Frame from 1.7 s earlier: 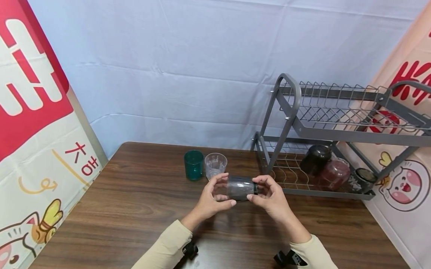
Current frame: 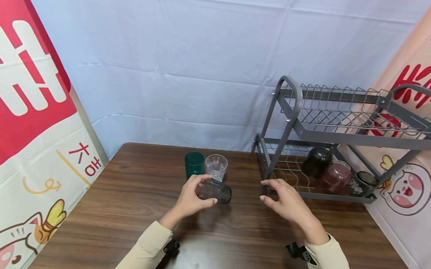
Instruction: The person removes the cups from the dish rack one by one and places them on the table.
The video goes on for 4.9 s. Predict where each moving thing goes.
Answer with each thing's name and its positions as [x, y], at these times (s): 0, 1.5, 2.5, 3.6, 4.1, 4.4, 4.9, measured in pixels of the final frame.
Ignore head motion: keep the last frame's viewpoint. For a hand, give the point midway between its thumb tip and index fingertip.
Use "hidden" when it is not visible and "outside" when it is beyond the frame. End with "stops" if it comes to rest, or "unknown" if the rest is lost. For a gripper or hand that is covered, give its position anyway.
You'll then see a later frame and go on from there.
smoky gray glass cup: [215, 191] [187, 181] [177, 176] [175, 169] stops
left hand: [220, 188] [195, 177] [185, 171] [183, 163] stops
right hand: [266, 189] [297, 185] [317, 171] [331, 163] [334, 166] stops

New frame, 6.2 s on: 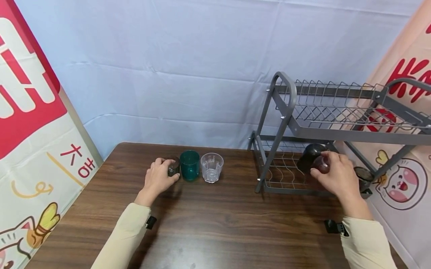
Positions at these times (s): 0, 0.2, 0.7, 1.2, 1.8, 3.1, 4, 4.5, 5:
pink translucent cup: [323, 167] [320, 169] [312, 172] [304, 175] [292, 180] [257, 186] [238, 189] [234, 190] [232, 189]
left hand: [182, 168] [184, 170] [189, 174] [194, 179] [202, 185] [222, 188] [225, 187] stops
right hand: [323, 162] [321, 164] [312, 168] [304, 171] [295, 175] [268, 180] [255, 181] [251, 182] [253, 186]

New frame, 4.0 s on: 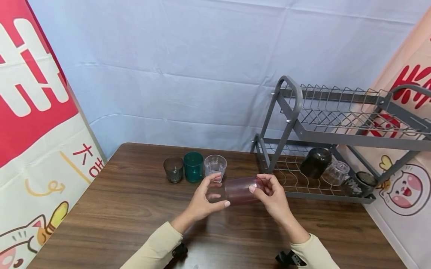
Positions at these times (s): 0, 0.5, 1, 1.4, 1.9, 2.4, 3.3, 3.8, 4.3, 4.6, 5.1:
pink translucent cup: [242, 190] [238, 190] [236, 189] [231, 188] [222, 188] [217, 186] stops
left hand: [229, 187] [231, 189] [230, 187] [228, 185] [226, 183] [225, 181] [226, 178] stops
right hand: [259, 182] [255, 183] [257, 187] [255, 193] [269, 193] [282, 187] [302, 171] [312, 160] [317, 155] [318, 152] [318, 152]

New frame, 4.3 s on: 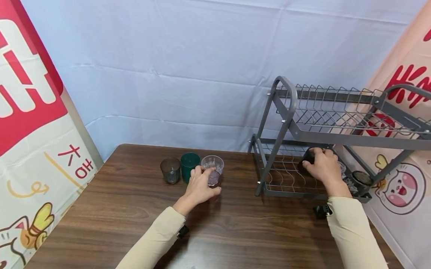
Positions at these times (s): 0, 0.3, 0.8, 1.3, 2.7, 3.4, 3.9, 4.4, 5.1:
black glossy cup: [311, 161] [311, 161] [310, 161] [309, 162] [302, 172] [294, 178] [285, 180] [276, 179] [261, 178]
left hand: [223, 178] [224, 178] [224, 178] [223, 177] [226, 182] [233, 185] [233, 182] [234, 182] [236, 184]
right hand: [313, 155] [314, 152] [314, 152] [315, 152] [309, 162] [302, 168] [294, 171] [290, 172] [280, 173]

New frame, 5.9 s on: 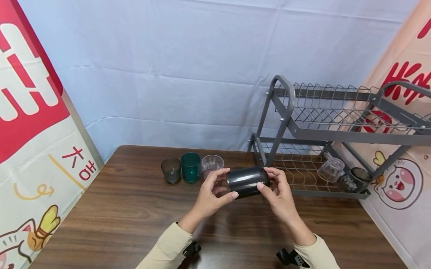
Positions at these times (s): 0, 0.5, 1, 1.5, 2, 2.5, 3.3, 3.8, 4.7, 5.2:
black glossy cup: [247, 182] [244, 182] [226, 182] [214, 186] [200, 188] [190, 187] [184, 184] [186, 183] [189, 183] [190, 184]
left hand: [238, 181] [235, 181] [217, 176] [207, 177] [196, 177] [192, 177] [192, 175] [194, 174] [199, 174] [200, 175]
right hand: [267, 177] [264, 178] [267, 186] [276, 184] [290, 178] [300, 175] [311, 171] [318, 163] [328, 159] [330, 161]

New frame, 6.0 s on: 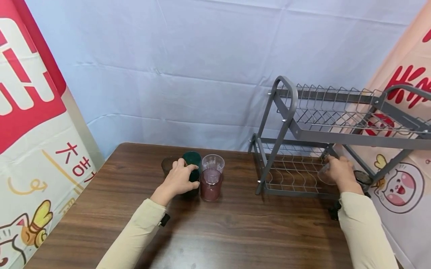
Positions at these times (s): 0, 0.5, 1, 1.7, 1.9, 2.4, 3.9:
clear faceted cup: [328, 173] [325, 171] [319, 173] [307, 178] [304, 180] [294, 184] [259, 191]
left hand: [203, 175] [203, 174] [203, 176] [213, 182] [216, 182] [223, 183] [239, 189]
right hand: [331, 166] [328, 163] [323, 164] [314, 170] [310, 172] [301, 177] [271, 187]

